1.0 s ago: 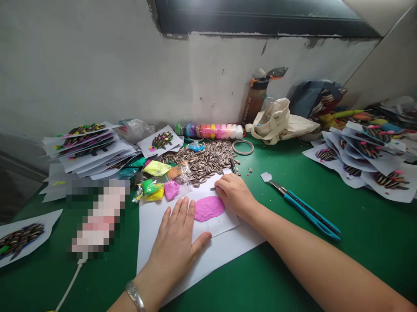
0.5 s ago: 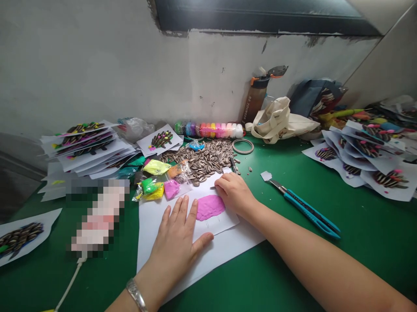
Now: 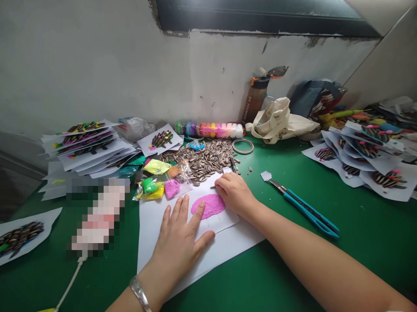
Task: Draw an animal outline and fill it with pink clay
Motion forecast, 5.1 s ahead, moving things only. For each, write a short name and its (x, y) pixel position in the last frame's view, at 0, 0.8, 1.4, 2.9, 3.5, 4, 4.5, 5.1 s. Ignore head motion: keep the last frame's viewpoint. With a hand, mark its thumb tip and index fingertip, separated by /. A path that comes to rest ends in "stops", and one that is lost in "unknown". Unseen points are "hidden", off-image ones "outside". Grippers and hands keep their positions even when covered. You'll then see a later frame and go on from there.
right hand: (218, 185)/(216, 190) (218, 185)/(217, 190) (217, 185)/(217, 189) (217, 184)/(217, 189) (218, 184)/(217, 189) (220, 184)/(215, 189) (207, 222)/(196, 215) (201, 236)/(192, 220)

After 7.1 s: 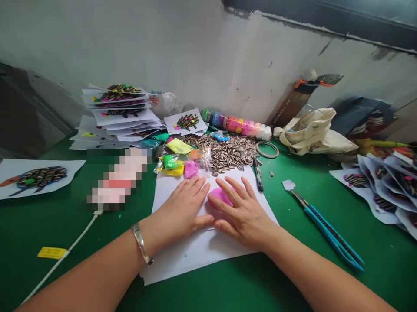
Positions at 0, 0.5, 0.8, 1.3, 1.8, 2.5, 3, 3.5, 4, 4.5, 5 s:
right hand: (215, 223)/(209, 200) (219, 231)/(211, 205) (221, 231)/(213, 205) (223, 231)/(216, 209) (227, 227)/(220, 209) (229, 226)/(219, 207) (233, 212)/(227, 194) (223, 205)/(224, 189) (228, 204)/(227, 186) (231, 204)/(229, 186) (235, 204)/(233, 182)

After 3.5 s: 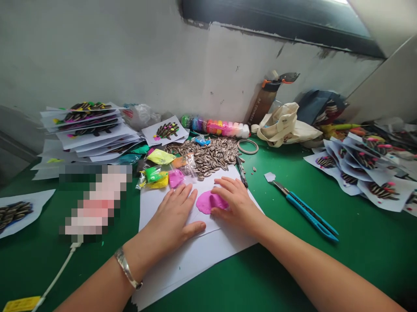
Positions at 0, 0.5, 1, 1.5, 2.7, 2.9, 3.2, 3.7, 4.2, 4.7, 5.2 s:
right hand: (213, 209)/(212, 194) (218, 207)/(214, 190) (220, 207)/(216, 189) (224, 207)/(219, 185) (227, 221)/(216, 198) (230, 226)/(218, 204) (233, 223)/(221, 205) (234, 224)/(221, 195) (234, 226)/(222, 200) (233, 228)/(224, 204) (233, 225)/(226, 206)

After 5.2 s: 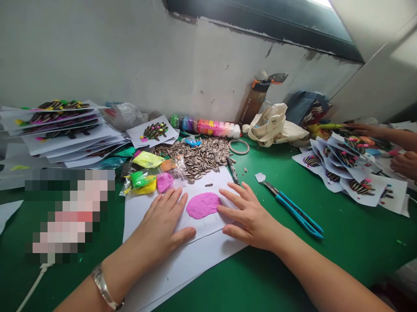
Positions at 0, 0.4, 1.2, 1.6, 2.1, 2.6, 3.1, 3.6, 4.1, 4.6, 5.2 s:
right hand: (224, 230)/(216, 211) (222, 233)/(214, 211) (223, 228)/(218, 212) (222, 229)/(217, 214) (223, 227)/(219, 215) (221, 228)/(216, 209) (222, 219)/(216, 201) (220, 221)/(215, 204) (220, 219)/(216, 202) (224, 218)/(218, 204) (226, 218)/(220, 207)

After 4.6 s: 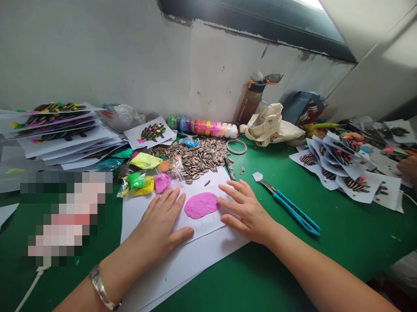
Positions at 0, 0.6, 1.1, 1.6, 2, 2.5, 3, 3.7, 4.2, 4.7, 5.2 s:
right hand: (222, 217)/(216, 204) (224, 217)/(218, 207) (223, 215)/(217, 201) (217, 218)/(212, 197) (208, 226)/(203, 200) (202, 226)/(199, 201) (200, 235)/(194, 205) (192, 241)/(186, 207) (189, 246)/(183, 212) (192, 245)/(184, 214) (195, 245)/(186, 217)

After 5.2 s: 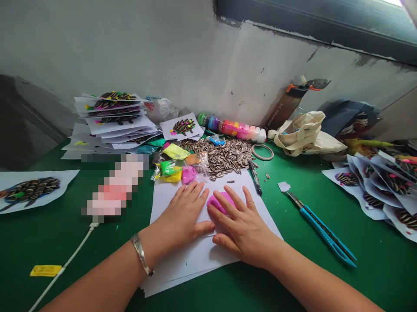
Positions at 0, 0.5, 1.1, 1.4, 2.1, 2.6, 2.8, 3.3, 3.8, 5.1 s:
right hand: (216, 238)/(209, 209) (218, 239)/(209, 211) (224, 237)/(213, 208) (229, 251)/(214, 216) (234, 242)/(220, 214) (234, 245)/(222, 218) (234, 244)/(220, 216) (229, 232)/(221, 197) (230, 224)/(225, 192) (242, 187)/(233, 183)

